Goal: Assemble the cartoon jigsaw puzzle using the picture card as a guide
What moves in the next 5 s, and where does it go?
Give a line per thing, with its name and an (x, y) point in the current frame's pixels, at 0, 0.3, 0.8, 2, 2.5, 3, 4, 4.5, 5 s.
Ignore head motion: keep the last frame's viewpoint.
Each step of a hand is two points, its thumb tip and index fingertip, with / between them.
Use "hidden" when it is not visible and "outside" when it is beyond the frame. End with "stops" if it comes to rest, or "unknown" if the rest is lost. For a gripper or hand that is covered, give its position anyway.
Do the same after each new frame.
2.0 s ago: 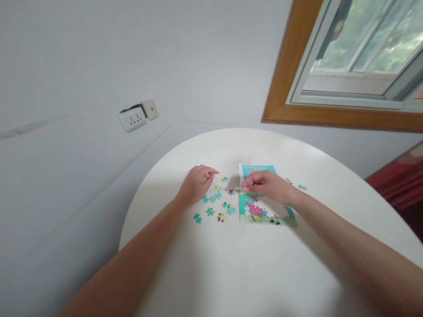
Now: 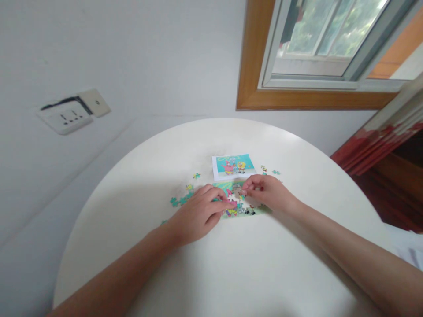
left hand: (221, 211)/(237, 208) (221, 210)/(237, 208) (217, 202)/(229, 198) (222, 211)/(235, 212) stops
right hand: (244, 192)/(243, 194) (243, 194)/(241, 194) (243, 194)/(240, 193) (241, 194)/(236, 193) (240, 194)/(237, 194) (244, 194)/(241, 194) (239, 193)/(236, 193) stops

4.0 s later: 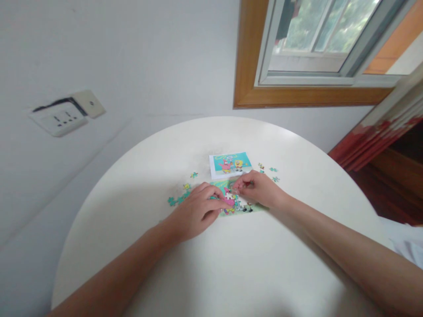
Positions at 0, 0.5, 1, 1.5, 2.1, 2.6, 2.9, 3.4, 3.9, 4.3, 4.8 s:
teal and yellow puzzle piece: (234, 191) (233, 192) (233, 192) (243, 194) (243, 196) (243, 198) (242, 198) (240, 199) (272, 163) (267, 168) hidden
left hand: (218, 208)/(233, 208) (218, 208)/(232, 209) (219, 209)/(232, 209) (218, 209)/(232, 209) (218, 209)/(232, 209) (218, 208)/(232, 208) (218, 209)/(233, 208) (218, 208)/(234, 207) (211, 199)/(226, 197) (188, 179)/(195, 178) (189, 180)/(197, 180)
right hand: (236, 191)/(233, 191) (236, 189)/(232, 192) (238, 190)/(232, 192) (246, 190)/(243, 192) (248, 195)/(244, 196) (249, 197)/(244, 198) (249, 197)/(244, 199) (248, 198)/(243, 200) (273, 162)/(272, 164) (273, 168)/(270, 170) (271, 165)/(265, 164)

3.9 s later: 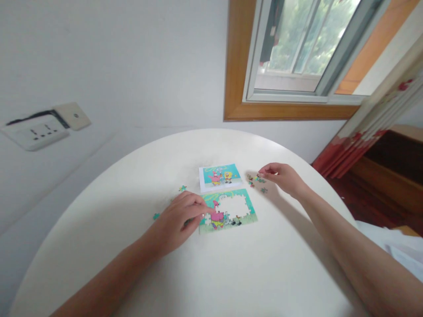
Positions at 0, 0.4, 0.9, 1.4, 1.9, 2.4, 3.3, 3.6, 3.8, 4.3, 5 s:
yellow and black puzzle piece: hidden (176, 237) (176, 237) (176, 237) (176, 237) (176, 237) (176, 237) (176, 237) (176, 237) (176, 233) (177, 198)
left hand: (199, 214)/(215, 212) (176, 195)/(184, 193) (176, 195)/(185, 195) (178, 197)/(187, 197) (179, 198)/(189, 198) (170, 195)/(180, 195) (160, 190)/(172, 186) (158, 190)/(171, 186) (158, 190)/(171, 186) (159, 191)/(172, 187) (173, 196)/(177, 200)
right hand: (260, 174)/(260, 176) (261, 180)/(258, 182) (259, 177)/(254, 176) (251, 178)/(249, 177) (254, 178)/(254, 178) (254, 178)/(256, 177) (183, 216)/(174, 220) (175, 242)/(167, 239) (183, 228)/(175, 229) (181, 233)/(175, 233) (182, 198)/(180, 197)

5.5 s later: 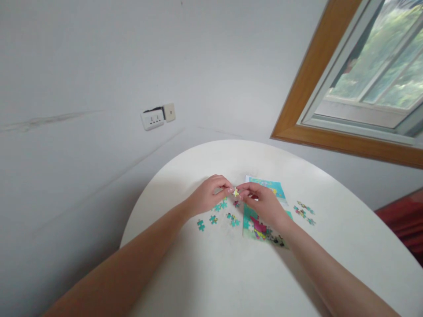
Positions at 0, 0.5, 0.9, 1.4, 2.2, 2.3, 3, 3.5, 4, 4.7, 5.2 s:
yellow and black puzzle piece: (236, 192) (235, 200) (234, 210) (233, 206) hidden hidden hidden (232, 206) stops
plain teal puzzle piece: (201, 225) (201, 225) (201, 225) (201, 225) (201, 225) (201, 225) (215, 215) stops
left hand: (233, 190)/(231, 194) (231, 195)/(231, 198) (228, 187)/(228, 189) (227, 187)/(230, 190) (227, 187)/(229, 190) (227, 187)/(229, 190) (223, 181)/(226, 184) (223, 180)/(226, 183) (220, 190)/(223, 188) (222, 196)/(222, 192) (216, 203)/(221, 195)
right hand: (243, 197)/(236, 192) (244, 202)/(237, 202) (237, 212)/(233, 212) (239, 204)/(235, 208) (224, 218)/(221, 218) (223, 221)/(220, 217) (221, 215)/(220, 210) (236, 191)/(232, 187) (236, 193)/(234, 191) (234, 191)/(231, 190) (230, 205)/(224, 203)

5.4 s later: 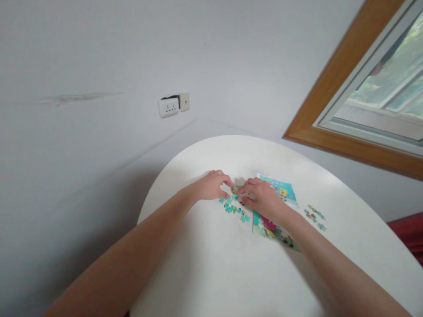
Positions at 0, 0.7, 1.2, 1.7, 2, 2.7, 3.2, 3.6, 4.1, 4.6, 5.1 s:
light teal puzzle piece: (245, 217) hidden hidden (245, 212) (243, 212) (241, 207) (251, 190) (256, 183) (317, 205) hidden hidden
left hand: (228, 197)/(232, 188) (230, 205)/(233, 188) (227, 196)/(233, 187) (226, 190)/(232, 186) (228, 189)/(232, 186) (237, 208)/(238, 207) (234, 177)/(238, 174) (235, 176)/(238, 174) (244, 182)/(245, 181) (265, 199)/(270, 198) (269, 207)/(275, 208)
right hand: (242, 199)/(238, 198) (247, 213)/(241, 207) (247, 214)/(244, 213) (249, 215)/(247, 213) (251, 214)/(247, 213) (250, 211)/(244, 210) (253, 192)/(249, 189) (263, 184)/(256, 182) (327, 211)/(319, 209) (311, 211)/(307, 207) (316, 212)/(312, 209)

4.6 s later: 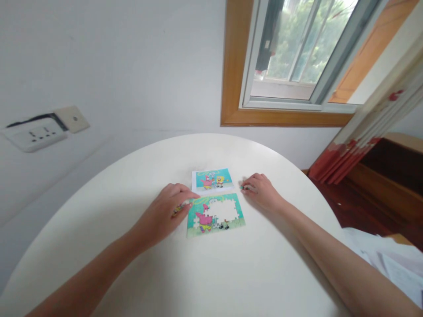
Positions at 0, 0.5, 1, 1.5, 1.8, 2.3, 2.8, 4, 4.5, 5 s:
pink and teal puzzle piece: hidden (244, 188) (234, 194) (232, 197) (237, 196) (255, 182) hidden hidden hidden hidden
left hand: (189, 204)/(197, 199) (198, 209)/(206, 206) (197, 213)/(205, 210) (200, 220)/(203, 212) (196, 219)/(200, 211) (188, 210)/(190, 205) (145, 199)/(148, 200) (167, 219)/(171, 215) (173, 213)/(175, 209) (173, 214)/(174, 211)
right hand: (243, 191)/(242, 187) (245, 190)/(243, 188) (238, 192)/(238, 193) (236, 197)/(235, 193) (240, 194)/(237, 193) (258, 180)/(255, 179) (255, 186)/(253, 184) (185, 207)/(182, 207) (185, 207)/(181, 206) (185, 207)/(179, 208)

